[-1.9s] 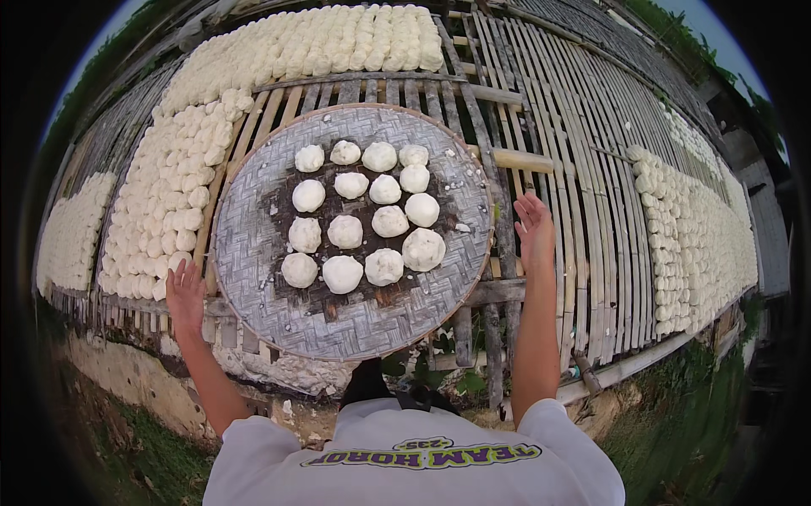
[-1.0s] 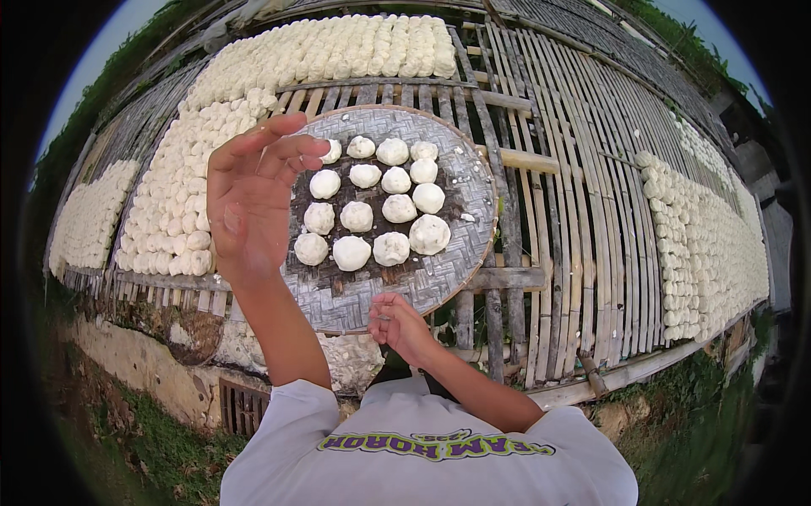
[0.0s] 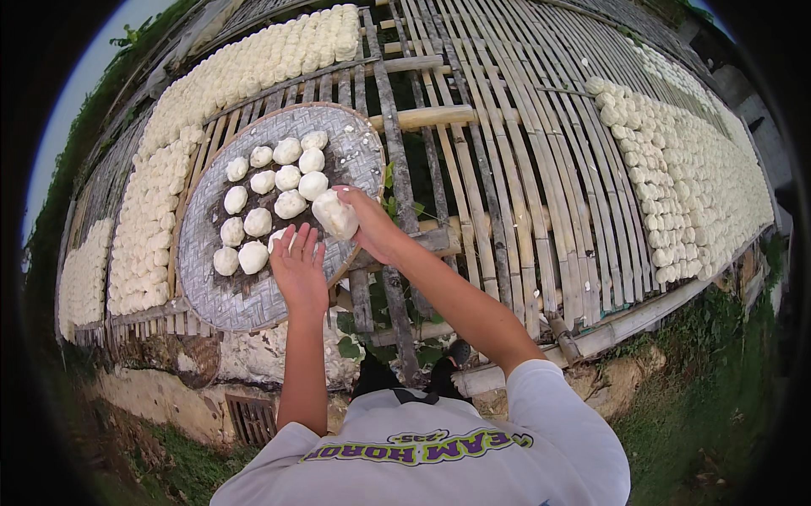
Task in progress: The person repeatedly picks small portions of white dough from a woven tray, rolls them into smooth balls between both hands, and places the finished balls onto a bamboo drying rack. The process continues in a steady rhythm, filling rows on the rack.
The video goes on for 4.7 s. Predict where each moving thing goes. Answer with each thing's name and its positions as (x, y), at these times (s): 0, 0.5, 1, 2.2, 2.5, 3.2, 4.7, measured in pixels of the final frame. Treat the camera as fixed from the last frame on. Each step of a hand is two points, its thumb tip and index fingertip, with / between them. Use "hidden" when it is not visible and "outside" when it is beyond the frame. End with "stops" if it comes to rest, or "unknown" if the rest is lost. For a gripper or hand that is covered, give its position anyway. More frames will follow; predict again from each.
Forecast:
white dough ball: (335, 214) (487, 276) (540, 309) (635, 274) (635, 268) (640, 270) (643, 264)
left hand: (274, 240)/(292, 226) (449, 232)/(487, 235) (517, 251)/(544, 265) (613, 232)/(624, 237) (613, 237)/(624, 237) (555, 261)/(548, 259) (304, 235)/(292, 231)
right hand: (343, 193)/(330, 194) (509, 244)/(487, 238) (576, 291)/(557, 273) (641, 255)/(630, 240) (662, 274)/(668, 256) (634, 259)/(634, 257) (568, 334)/(570, 326)

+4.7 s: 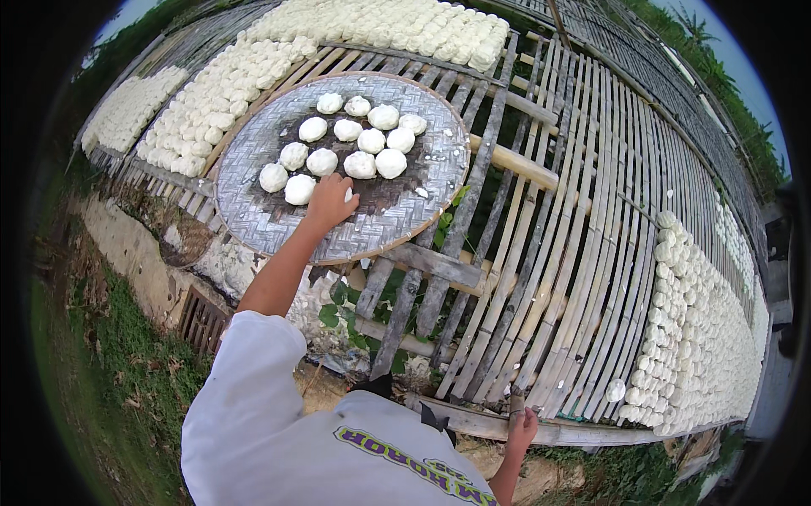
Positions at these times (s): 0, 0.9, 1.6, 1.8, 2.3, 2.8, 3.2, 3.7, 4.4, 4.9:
white dough ball: (341, 192) (512, 350) (509, 358) (501, 363) (512, 364) (514, 349) (524, 352) (520, 367) (525, 379) (556, 408)
left hand: (355, 197)/(347, 188) (490, 291)/(514, 286) (503, 295)/(522, 286) (510, 300)/(541, 318) (512, 309)/(535, 337) (505, 301)/(528, 314) (514, 301)/(542, 320) (539, 304)/(557, 324) (535, 332)/(557, 341) (560, 364)/(581, 380)
right hand: (521, 414)/(526, 408) (549, 356)/(535, 321) (541, 351)/(534, 328) (539, 378)/(552, 351) (546, 339)/(530, 327) (543, 356)/(536, 330) (558, 369)/(550, 339) (542, 380)/(559, 354) (554, 392)/(552, 358) (582, 407)/(578, 388)

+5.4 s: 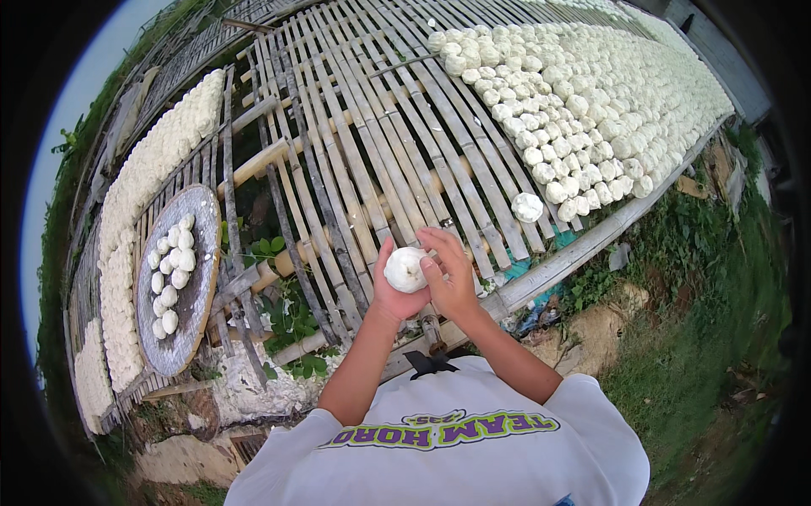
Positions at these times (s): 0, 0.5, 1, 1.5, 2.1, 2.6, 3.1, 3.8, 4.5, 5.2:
white dough ball: (407, 268) (428, 247) (511, 180) stops
white dough ball: (170, 321) (170, 321) (170, 321) (170, 321) (170, 321) (178, 316) (172, 315) (234, 305) (236, 307) (246, 309)
left hand: (390, 238)/(432, 233) (395, 224)/(423, 210) (374, 251)/(378, 252) (353, 282)/(358, 282) (224, 317)/(231, 312) (187, 307)/(176, 306) (160, 310)/(166, 297) (210, 282)/(237, 256) (219, 268)/(244, 254) (245, 274)/(271, 262)
right hand: (422, 253)/(419, 236) (441, 240)/(451, 220) (500, 174)/(511, 170) (491, 190)/(509, 169) (422, 295)/(431, 283) (394, 318)/(397, 318) (295, 294)/(294, 294) (238, 283)/(242, 265) (238, 283)/(238, 264) (237, 294)/(242, 276)

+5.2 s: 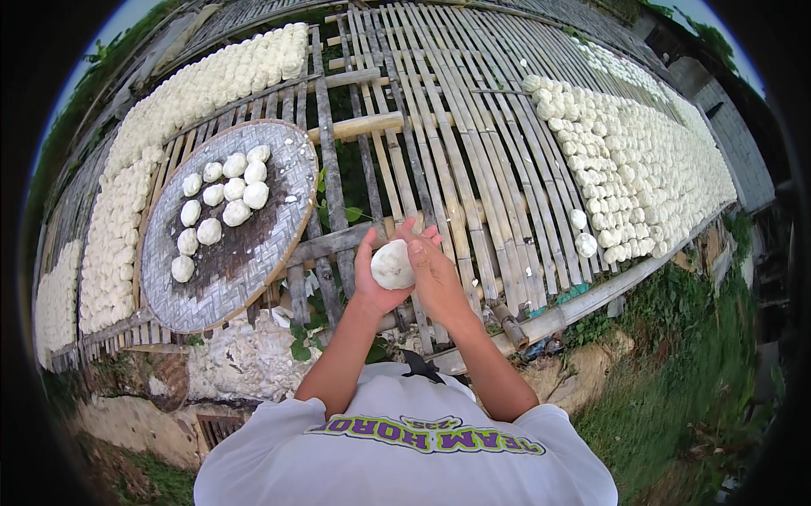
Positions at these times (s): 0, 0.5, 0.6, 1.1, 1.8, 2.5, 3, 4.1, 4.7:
white dough ball: (394, 264) (388, 268) (397, 262) (405, 260) (477, 261) (573, 189) hidden (570, 196) (570, 196)
white dough ball: (182, 268) (182, 268) (182, 268) (182, 268) (182, 268) (182, 268) (182, 268) (175, 267) (345, 306)
left hand: (380, 228)/(419, 224) (360, 230)/(399, 221) (350, 228)/(385, 220) (365, 227)/(399, 220) (464, 229)/(476, 219) (431, 283)/(432, 286) (438, 281)/(440, 285) (185, 258)/(174, 257) (309, 298)/(315, 240)
right hand: (404, 244)/(400, 226) (415, 242)/(401, 227) (423, 232)/(397, 225) (422, 243)/(408, 235) (497, 256)/(482, 239) (566, 193)/(569, 182) (552, 195)/(560, 182) (479, 317)/(478, 315) (389, 264)/(354, 261)

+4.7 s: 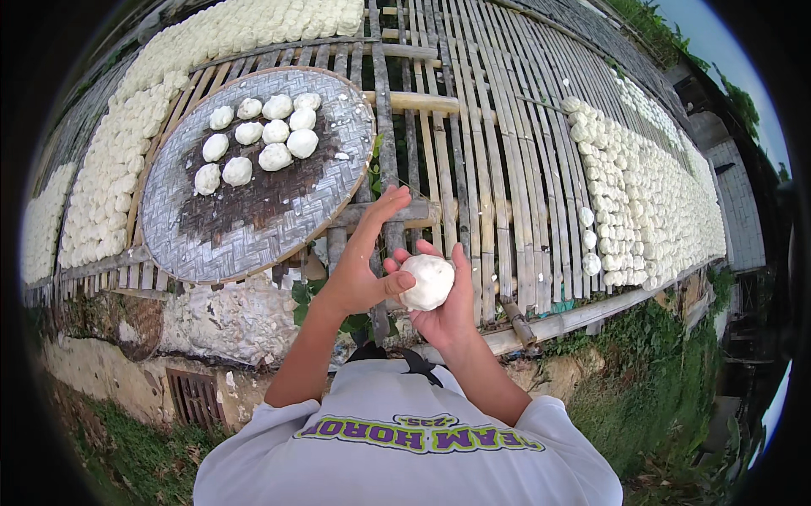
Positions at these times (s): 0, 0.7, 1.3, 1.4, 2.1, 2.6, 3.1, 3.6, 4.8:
white dough ball: (424, 281) (471, 275) (514, 245) (516, 248) (516, 245) (524, 245) (548, 265) (555, 257) (582, 193)
left hand: (402, 267)/(405, 206) (453, 213)/(493, 209) (498, 203)/(509, 197) (501, 205)/(525, 204) (481, 209)/(508, 208) (503, 211)/(530, 210) (541, 237)/(558, 241) (546, 226)/(560, 233) (473, 245)/(472, 252)
right hand: (465, 246)/(419, 235) (512, 268)/(498, 232) (557, 233)/(526, 217) (567, 242)/(535, 218) (553, 232)/(534, 214) (581, 253)/(558, 226) (590, 276)/(591, 244) (579, 246)/(581, 230) (557, 192)/(574, 183)

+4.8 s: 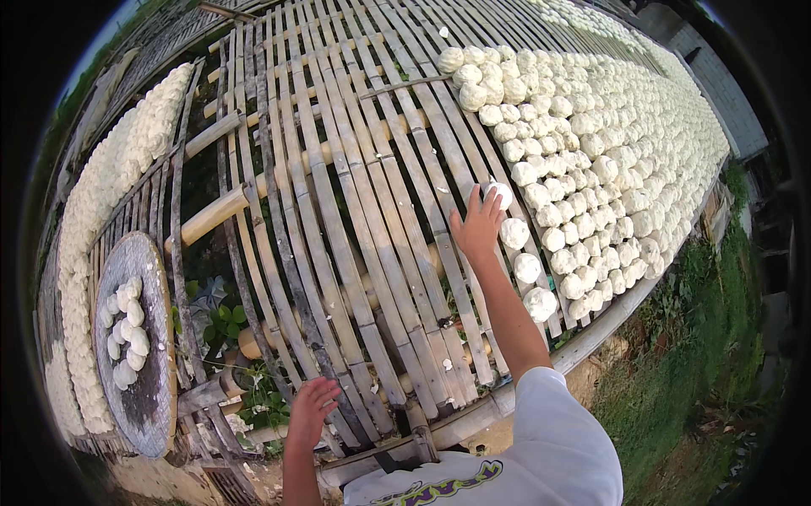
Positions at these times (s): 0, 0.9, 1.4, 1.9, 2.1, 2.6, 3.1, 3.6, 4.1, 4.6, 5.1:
white dough ball: (127, 372) (133, 363) (128, 368) (194, 481) (206, 490) (217, 505) outside (309, 477) (504, 332) stops
left hand: (311, 382)/(326, 379) (142, 364)/(130, 351) (129, 362)/(126, 356) (197, 499)/(169, 458) (170, 467)/(183, 434) (183, 455)/(207, 448) (206, 450)/(251, 451) (263, 429)/(312, 411) (278, 405)/(298, 401) (253, 418)/(273, 418) (157, 334)/(138, 325)
right hand: (454, 216)/(477, 189) (404, 419)/(410, 408) (389, 443)/(396, 426) (196, 435)/(188, 430) (220, 493)/(203, 448) outside/(222, 488) outside (297, 474)/(306, 445) (500, 318)/(505, 314) (446, 363)/(468, 349) (374, 437)/(379, 426)

